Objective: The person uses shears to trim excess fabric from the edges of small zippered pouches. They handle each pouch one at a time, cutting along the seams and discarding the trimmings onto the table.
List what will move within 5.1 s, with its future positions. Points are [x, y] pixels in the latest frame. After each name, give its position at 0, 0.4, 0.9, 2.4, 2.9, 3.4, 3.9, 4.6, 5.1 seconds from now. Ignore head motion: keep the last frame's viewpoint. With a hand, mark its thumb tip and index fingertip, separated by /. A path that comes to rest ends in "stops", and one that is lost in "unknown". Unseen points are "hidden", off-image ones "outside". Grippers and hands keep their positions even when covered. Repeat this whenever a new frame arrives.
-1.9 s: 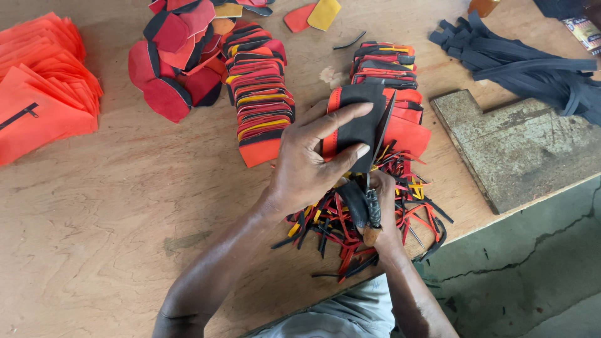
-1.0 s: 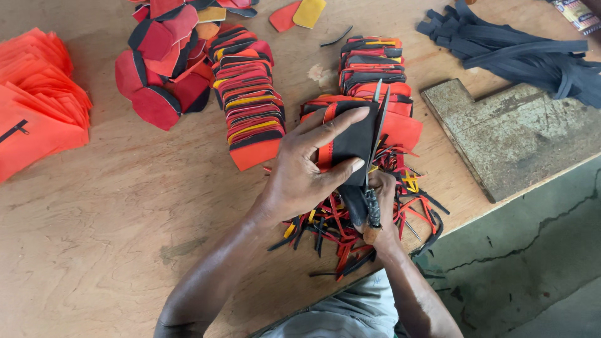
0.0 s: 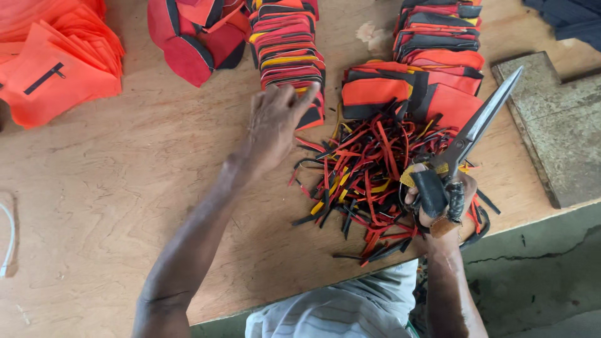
large metal shears: [450, 163] [443, 159] [435, 159] [378, 107] [441, 140] [434, 165] [452, 172] [414, 162] [400, 158]
black pouch with orange strip: [308, 111] [307, 107] [310, 110] hidden [276, 29] stops
orange pouch with black strip: [376, 98] [376, 98] [376, 98] [376, 98] [376, 98] [390, 88] [401, 70] [382, 59] [361, 56]
left hand: [289, 124]/[316, 83] [308, 124]/[314, 73] [326, 126]/[309, 55] [345, 74]/outside [384, 102]/[399, 80] [366, 120]/[381, 83] [389, 89]/[391, 64] [405, 86]/[404, 66] [392, 80]/[373, 34]
right hand: [421, 166]/[421, 174] [415, 169]/[416, 168] [407, 169]/[407, 173] [359, 123]/[361, 133] [410, 158]/[413, 163] [404, 177]/[407, 179] [420, 189]/[426, 190] [382, 169]/[388, 174] [369, 168]/[375, 164]

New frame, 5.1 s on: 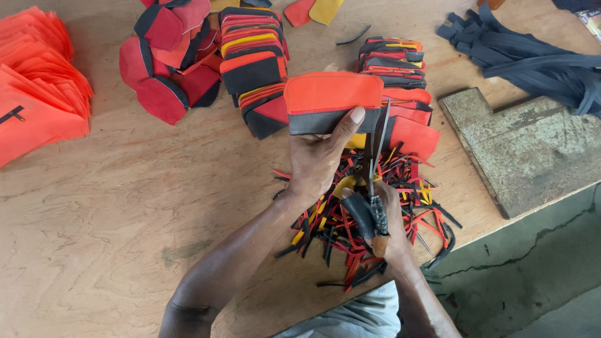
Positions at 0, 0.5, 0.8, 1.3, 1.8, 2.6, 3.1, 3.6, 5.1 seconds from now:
large metal shears: [371, 183] [367, 181] [368, 181] [368, 181] [362, 184] [359, 184] [362, 182] [372, 170] [383, 167]
orange pouch with black strip: [333, 102] [331, 101] [331, 102] [333, 103] [326, 104] [326, 106] [330, 112] [335, 118] [346, 112]
left hand: [357, 115]/[337, 76] [356, 115]/[340, 83] [355, 113]/[346, 91] [355, 114]/[343, 87] [357, 113]/[345, 93] [360, 116]/[347, 99] [363, 122]/[351, 105] [369, 132]/[360, 115] [367, 123]/[367, 113]
right hand: [343, 194]/[349, 189] [342, 193]/[346, 191] [343, 198]/[351, 197] [345, 200]/[352, 192] [340, 196]/[347, 203] [336, 205]/[346, 190] [340, 207]/[365, 188] [346, 172]/[350, 178] [357, 169]/[360, 177]

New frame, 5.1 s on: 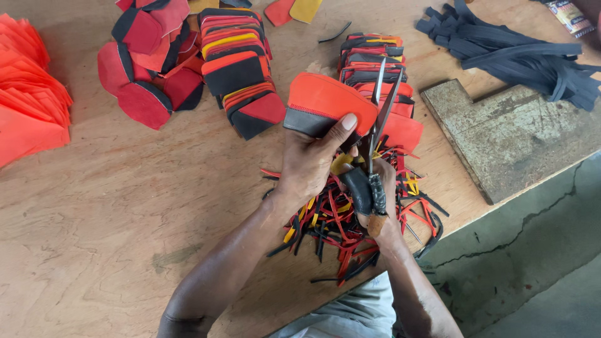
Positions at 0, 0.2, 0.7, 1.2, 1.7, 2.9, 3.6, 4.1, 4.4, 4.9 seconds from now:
large metal shears: [370, 161] [371, 164] [373, 170] [372, 180] [367, 186] [370, 186] [372, 179] [371, 184] [365, 189] [374, 176]
orange pouch with black strip: [331, 109] [330, 102] [338, 92] [350, 91] [348, 98] [349, 123] [347, 143] [347, 147] [339, 150] [344, 153]
left hand: [351, 118]/[351, 109] [353, 118]/[353, 107] [358, 107]/[355, 104] [363, 111]/[359, 87] [357, 119]/[350, 98] [364, 139]/[360, 125] [359, 131]/[357, 119] [357, 135]/[354, 133] [350, 132]/[351, 126] [356, 138]/[358, 132]
right hand: [345, 165]/[348, 173] [361, 161]/[353, 169] [347, 176]/[353, 186] [352, 189]/[370, 188] [348, 204]/[368, 191] [347, 207]/[362, 187] [345, 188]/[349, 184] [351, 207]/[371, 184] [344, 212]/[368, 188] [350, 186]/[372, 173]

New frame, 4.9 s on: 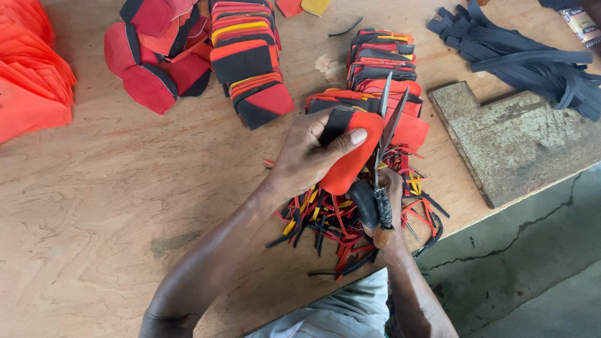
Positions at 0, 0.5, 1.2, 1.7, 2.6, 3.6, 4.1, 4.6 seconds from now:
large metal shears: [377, 175] [377, 181] [372, 196] [369, 207] [376, 207] [362, 184] [359, 187] [357, 188]
orange pouch with black strip: [349, 148] [345, 143] [329, 144] [326, 151] [333, 166] [336, 86] stops
left hand: [362, 133]/[365, 127] [368, 131]/[370, 120] [357, 143]/[353, 133] [356, 151]/[348, 145] [348, 168]/[346, 146] [343, 105]/[313, 52] [345, 104]/[317, 62] [345, 104]/[313, 58]
right hand: [352, 183]/[374, 171] [354, 185]/[373, 182] [355, 207]/[381, 197] [354, 219]/[374, 210] [353, 219]/[356, 219] [338, 195]/[341, 198] [338, 203]/[352, 190] [333, 199]/[343, 202]

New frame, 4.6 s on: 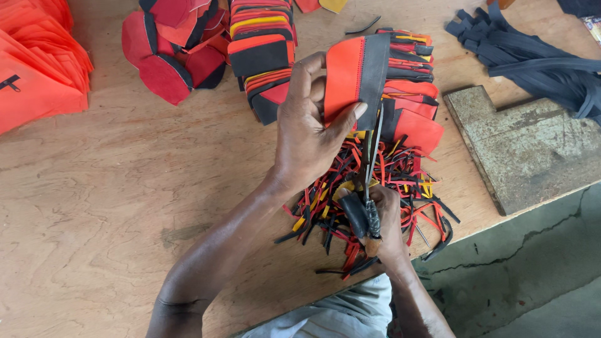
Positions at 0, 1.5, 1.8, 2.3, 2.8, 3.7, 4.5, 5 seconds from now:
large metal shears: [366, 188] [367, 193] [368, 194] [370, 189] [374, 186] [371, 188] [377, 184] [382, 185]
orange pouch with black strip: [357, 82] [371, 83] [371, 82] [381, 89] [389, 95] [387, 114] [390, 121] [403, 142]
left hand: [362, 103]/[333, 55] [368, 120]/[369, 75] [371, 122]/[371, 75] [375, 128]/[377, 82] [379, 136]/[385, 86] [375, 137]/[384, 90] [377, 146]/[389, 97] [382, 162]/[393, 120]
right hand: [342, 198]/[351, 201] [339, 214]/[367, 199] [344, 209]/[370, 201] [347, 194]/[364, 195] [353, 196]/[381, 184] [349, 198]/[377, 186] [354, 194]/[376, 182] [358, 194]/[383, 181]

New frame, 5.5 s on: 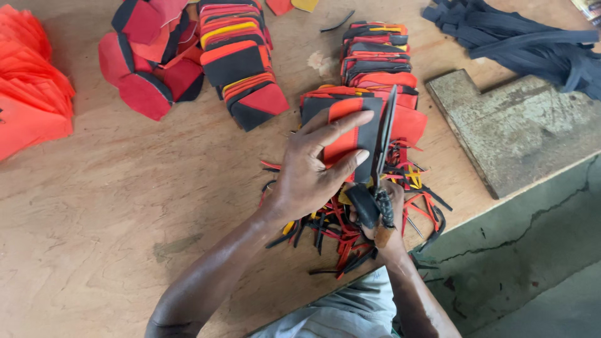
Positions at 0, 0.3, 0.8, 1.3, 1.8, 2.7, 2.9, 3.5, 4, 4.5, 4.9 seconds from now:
large metal shears: [377, 180] [397, 180] [397, 181] [397, 188] [389, 186] [364, 175] [360, 172] [360, 168] [359, 170] stops
orange pouch with black strip: [352, 139] [325, 140] [256, 97] [255, 100] [253, 105] stops
yellow and black pouch: [317, 112] [317, 112] [317, 112] [317, 112] [335, 112] [291, 82] [293, 86] [294, 87] [289, 88] [291, 88] [295, 90]
left hand: [361, 151]/[368, 109] [326, 145]/[337, 105] [265, 108]/[278, 63] [277, 118]/[277, 66] [316, 131]/[330, 101] [340, 101]/[325, 68] [340, 102]/[328, 74] [340, 103]/[330, 79] [339, 102]/[329, 76] [342, 105]/[328, 74] [343, 108]/[338, 91]
right hand: [363, 185]/[356, 187] [378, 192]/[375, 192] [374, 191]/[375, 195] [373, 195]/[377, 199] [366, 195]/[366, 197] [340, 189]/[347, 181] [335, 187]/[340, 180] [334, 183]/[343, 183] [329, 179]/[335, 182] [334, 178]/[345, 190] [332, 179]/[344, 187]

